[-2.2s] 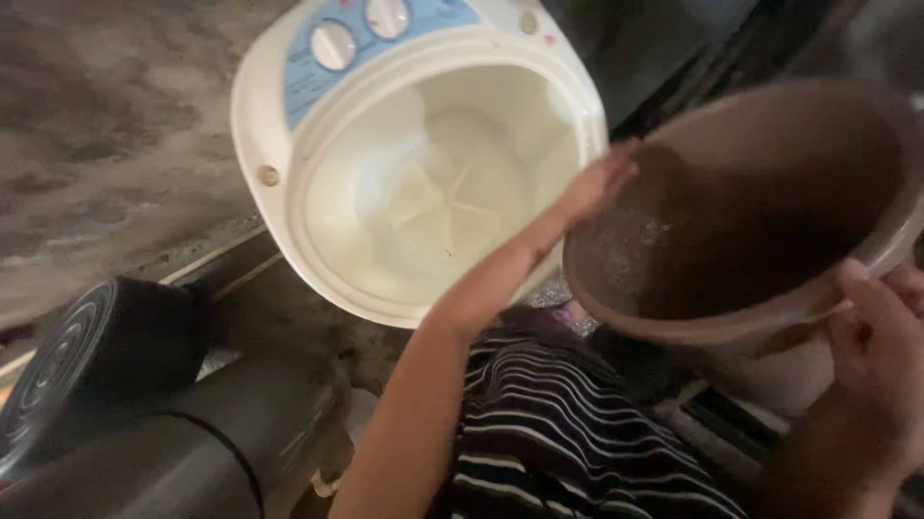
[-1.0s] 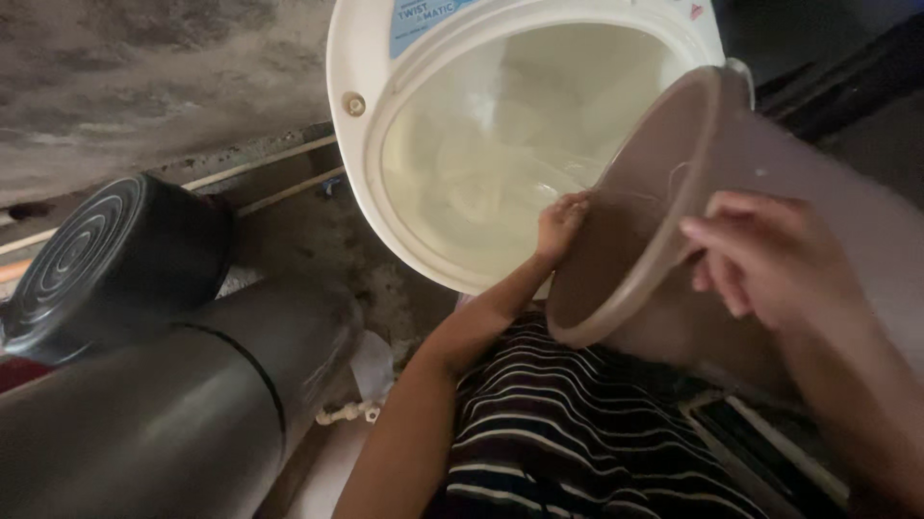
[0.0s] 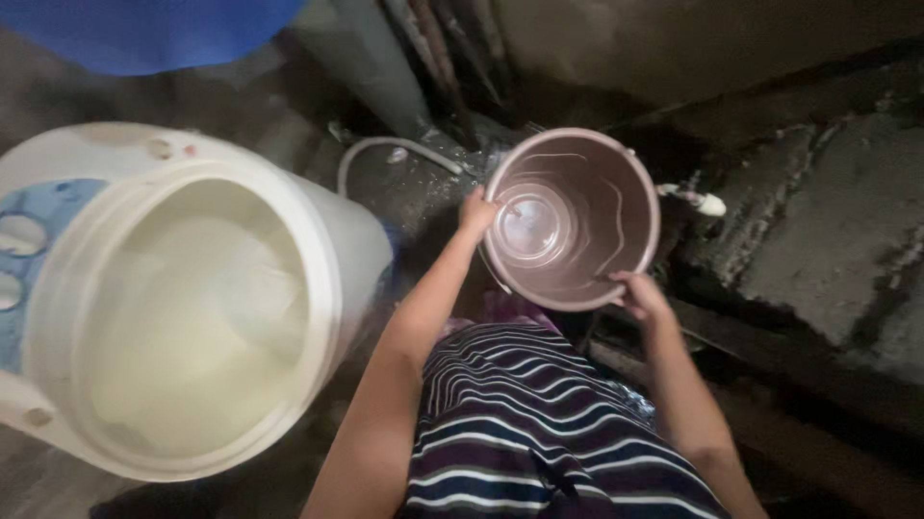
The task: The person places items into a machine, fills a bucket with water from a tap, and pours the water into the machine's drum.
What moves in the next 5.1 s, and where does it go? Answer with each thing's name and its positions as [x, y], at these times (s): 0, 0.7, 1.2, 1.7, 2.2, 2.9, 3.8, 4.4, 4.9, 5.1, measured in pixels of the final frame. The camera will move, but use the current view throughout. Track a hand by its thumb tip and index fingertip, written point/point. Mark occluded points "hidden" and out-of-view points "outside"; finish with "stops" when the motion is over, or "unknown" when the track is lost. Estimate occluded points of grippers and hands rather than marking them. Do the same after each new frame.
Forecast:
pinkish-brown plastic bucket: [569, 219] [585, 219] [580, 221] [578, 224] [580, 225] [583, 224] [590, 212] [594, 223] stops
left hand: [507, 204]/[494, 196] [527, 238]/[520, 235] [511, 241]/[506, 240] [497, 244]/[494, 246] [491, 242]/[491, 244] [480, 227]/[480, 228] [536, 221]/[525, 221] [546, 219]/[529, 227] stops
right hand: [610, 273]/[603, 268] [594, 256]/[587, 257] [591, 252]/[585, 252] [590, 257]/[585, 255] [589, 258]/[581, 258] [591, 250]/[582, 248] [609, 258]/[603, 257] [618, 263]/[608, 263] stops

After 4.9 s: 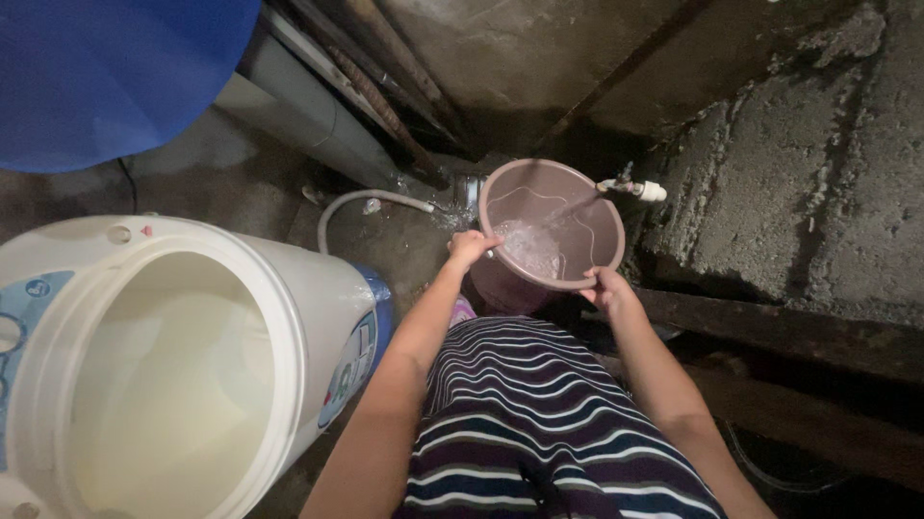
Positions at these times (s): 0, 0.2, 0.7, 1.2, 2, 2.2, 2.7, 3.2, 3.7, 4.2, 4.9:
pinkish-brown plastic bucket: [547, 232] [547, 234] [544, 226] [543, 223] [501, 231] [438, 245] [275, 272] [204, 326] [185, 331] [399, 309] [503, 265]
left hand: [503, 238]/[487, 247] [504, 239]/[486, 246] [501, 237]/[486, 244] [497, 241]/[486, 248] [462, 278]/[460, 282] [407, 317]/[418, 314] [292, 299]/[310, 307] [282, 350]/[273, 347] [258, 344]/[242, 326] [325, 353]/[324, 328] [448, 293]/[434, 282]
right hand: [578, 267]/[570, 266] [579, 271]/[572, 269] [579, 261]/[570, 263] [579, 258]/[575, 261] [560, 230]/[564, 232] [475, 219]/[491, 201] [194, 355]/[176, 322] outside outside unknown

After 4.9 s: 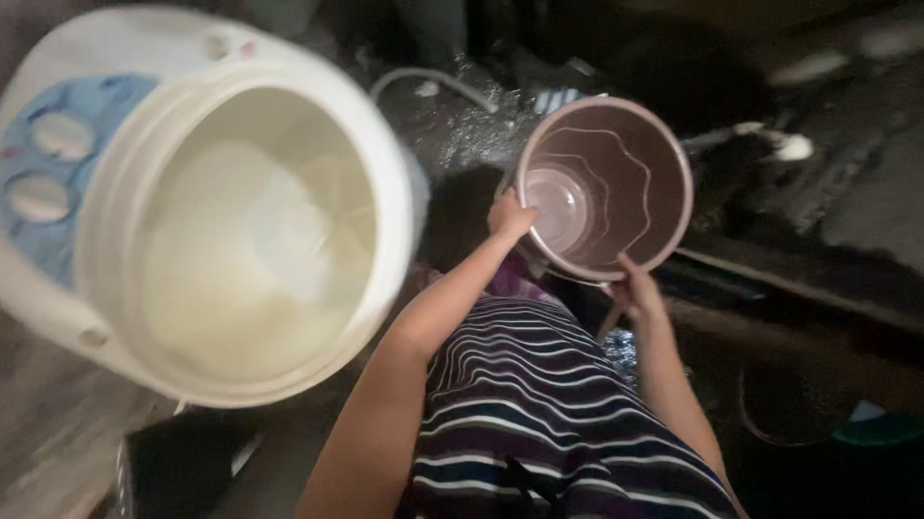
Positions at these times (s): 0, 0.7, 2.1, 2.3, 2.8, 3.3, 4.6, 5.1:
pinkish-brown plastic bucket: [602, 190] [653, 171] [646, 170] stops
left hand: [534, 208]/[519, 192] [603, 183]/[584, 170] [592, 183]/[573, 171] [589, 183]/[573, 174] [591, 179]/[573, 172] [590, 183]/[573, 172] stops
right hand: [622, 255]/[612, 257] [659, 233]/[651, 230] [658, 230]/[648, 227] [654, 230]/[645, 229] stops

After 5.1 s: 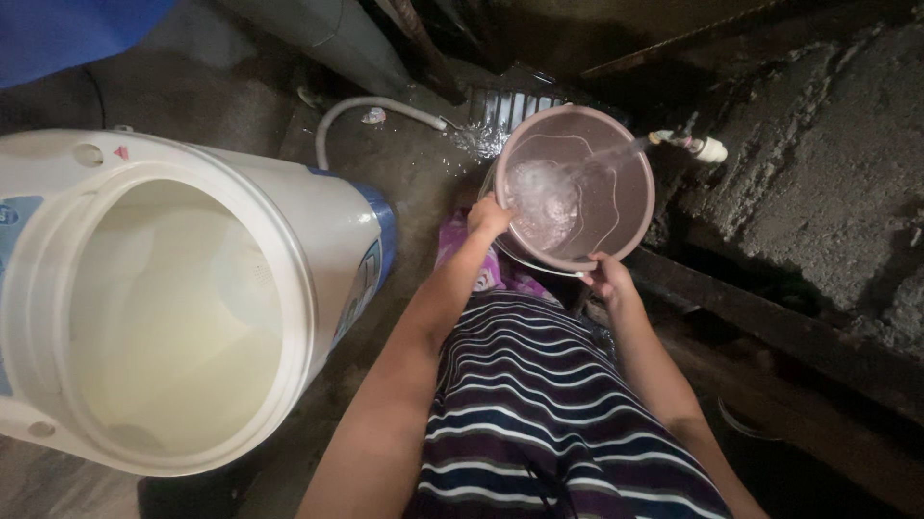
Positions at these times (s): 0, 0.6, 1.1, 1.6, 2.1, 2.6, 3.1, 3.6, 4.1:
pinkish-brown plastic bucket: [573, 189] [574, 188] [567, 192] [472, 205] [301, 229] [252, 216] [216, 249] [405, 212] [458, 184]
left hand: [517, 210]/[500, 200] [522, 211]/[498, 195] [517, 213]/[497, 204] [433, 253]/[418, 229] [324, 212]/[324, 205] [331, 217]/[325, 204] [249, 259]/[240, 250] [303, 251]/[306, 219] [396, 224]/[365, 206]
right hand: [589, 248]/[580, 248] [590, 247]/[583, 247] [599, 247]/[594, 247] [496, 233]/[516, 196] [129, 369]/[81, 315] [18, 451]/outside outside [424, 197]/[436, 155] [686, 143]/[686, 115]

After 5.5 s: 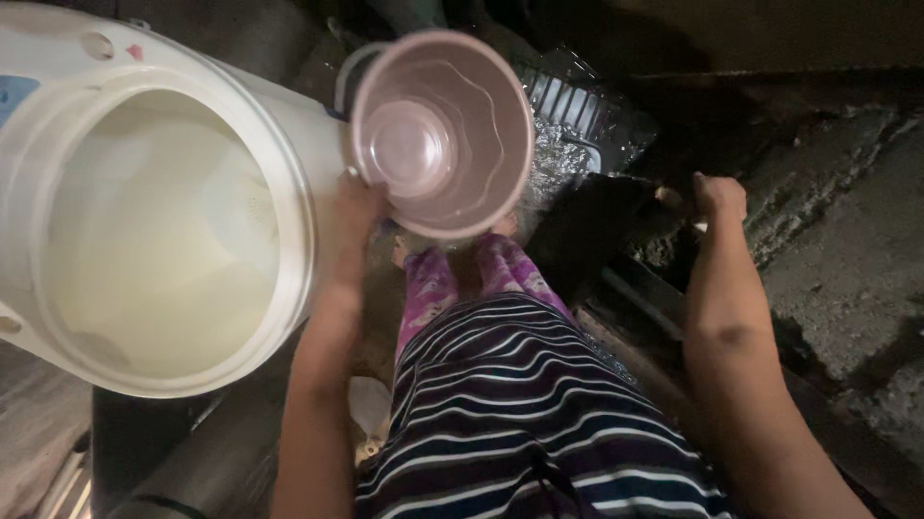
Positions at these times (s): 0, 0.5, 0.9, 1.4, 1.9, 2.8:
pinkish-brown plastic bucket: [442, 134] [518, 171] [517, 183] [551, 161] [553, 162] [541, 147]
small water tap handle: [699, 189] [719, 159] stops
left hand: [384, 184]/[356, 174] [458, 203]/[432, 197] [474, 220]/[460, 227] [417, 289]/[409, 292] [412, 287]/[406, 286] [486, 211]/[488, 207]
right hand: [699, 171]/[718, 190] [563, 238]/[578, 244] [537, 233]/[528, 234] [547, 208]/[548, 205] [545, 217]/[552, 207] [482, 319]/[482, 315]

